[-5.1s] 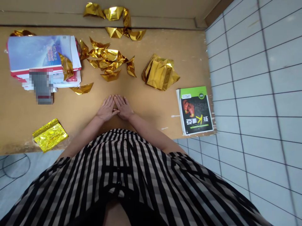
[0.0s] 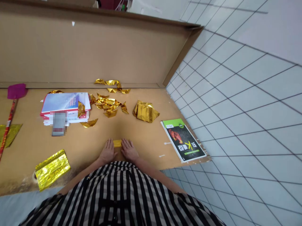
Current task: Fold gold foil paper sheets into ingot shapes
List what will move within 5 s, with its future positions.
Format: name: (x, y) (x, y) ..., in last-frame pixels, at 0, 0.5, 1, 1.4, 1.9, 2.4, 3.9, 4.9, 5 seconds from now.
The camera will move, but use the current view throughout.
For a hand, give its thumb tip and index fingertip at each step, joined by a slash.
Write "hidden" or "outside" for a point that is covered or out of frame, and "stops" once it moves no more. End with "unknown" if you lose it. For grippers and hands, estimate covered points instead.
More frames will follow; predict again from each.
folded gold foil piece: (117, 143) (113, 130) (113, 130) (112, 131) (111, 131) (112, 135) (112, 147) (111, 144) (111, 143)
left hand: (115, 151)/(114, 143) (112, 138)/(110, 129) (109, 142)/(110, 133) (112, 140)/(110, 131) (112, 141)/(109, 131) (109, 142)/(109, 135) (106, 147)/(108, 147) (105, 143)/(104, 145) (105, 142)/(104, 145)
right hand: (120, 149)/(119, 142) (114, 136)/(113, 128) (106, 139)/(105, 129) (113, 139)/(111, 131) (113, 138)/(111, 130) (116, 137)/(112, 135) (116, 144)/(113, 145) (116, 141)/(113, 141) (116, 140)/(113, 141)

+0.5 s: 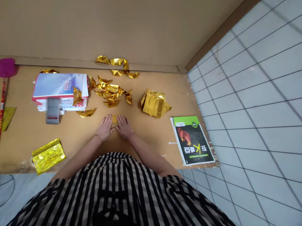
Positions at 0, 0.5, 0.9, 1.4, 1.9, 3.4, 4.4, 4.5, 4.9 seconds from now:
folded gold foil piece: (114, 119) (114, 119) (113, 120) (112, 120) (113, 124) (111, 137) (110, 134) stops
left hand: (112, 127)/(111, 118) (109, 131)/(111, 121) (112, 129)/(111, 119) (112, 131)/(110, 120) (109, 131)/(110, 124) (105, 137)/(108, 137) (103, 133)/(103, 136) stops
right hand: (115, 125)/(115, 117) (105, 129)/(106, 118) (114, 129)/(113, 119) (114, 127)/(112, 118) (117, 127)/(113, 124) (115, 135)/(113, 136) (115, 131)/(112, 131) stops

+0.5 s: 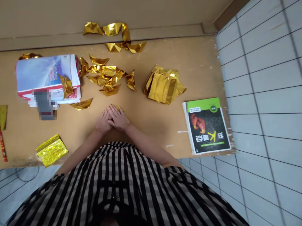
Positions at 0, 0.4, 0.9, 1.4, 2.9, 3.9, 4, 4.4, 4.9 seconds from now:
folded gold foil piece: (116, 108) (115, 110) (114, 109) (115, 114) (114, 129) (112, 126) stops
left hand: (111, 121)/(113, 111) (114, 120)/(113, 109) (115, 121)/(112, 109) (111, 122)/(112, 114) (107, 129)/(110, 128) (104, 126)/(104, 128) stops
right hand: (107, 121)/(106, 108) (116, 119)/(114, 109) (116, 118)/(114, 108) (119, 117)/(115, 114) (118, 127)/(115, 127) (118, 123)/(115, 122) stops

